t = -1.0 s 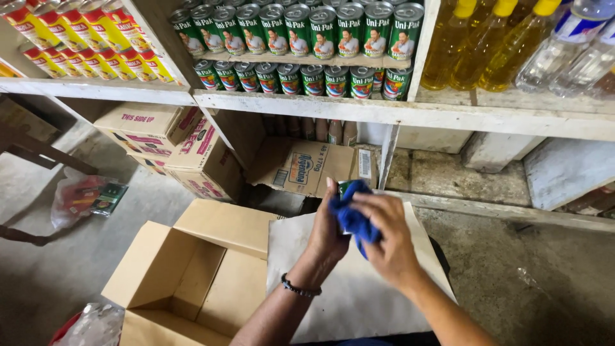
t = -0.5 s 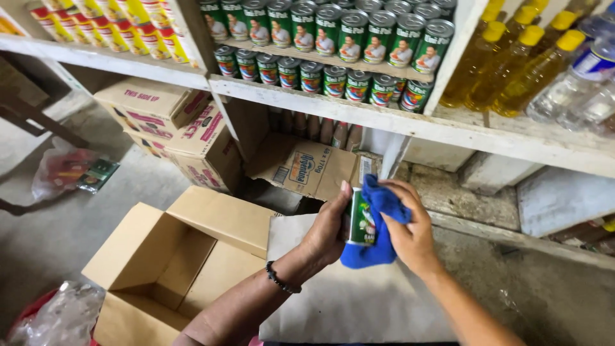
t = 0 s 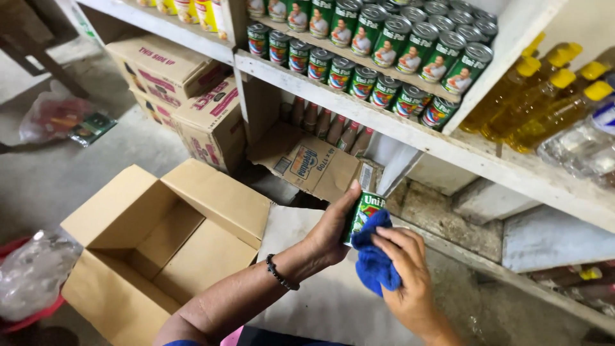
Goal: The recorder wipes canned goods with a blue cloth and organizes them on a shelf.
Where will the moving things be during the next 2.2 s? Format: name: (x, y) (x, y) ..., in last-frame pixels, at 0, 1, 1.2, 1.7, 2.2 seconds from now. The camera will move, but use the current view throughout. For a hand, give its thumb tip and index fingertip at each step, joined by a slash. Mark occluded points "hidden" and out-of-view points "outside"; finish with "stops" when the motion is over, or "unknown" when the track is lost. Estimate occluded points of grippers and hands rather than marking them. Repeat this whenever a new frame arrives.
green Uni-Pak sardine can: (364, 219) (367, 222) (367, 215) (363, 201) (364, 214)
blue cloth: (376, 255) (383, 247) (385, 240) (377, 248) (384, 227)
left hand: (356, 183)/(376, 206) (355, 183)/(374, 207) (352, 179)/(372, 199) (344, 166)/(370, 189) (353, 180)/(371, 199)
right hand: (373, 268)/(374, 237) (388, 232)/(391, 212) (390, 215)/(392, 201) (379, 242)/(385, 217) (384, 211)/(389, 190)

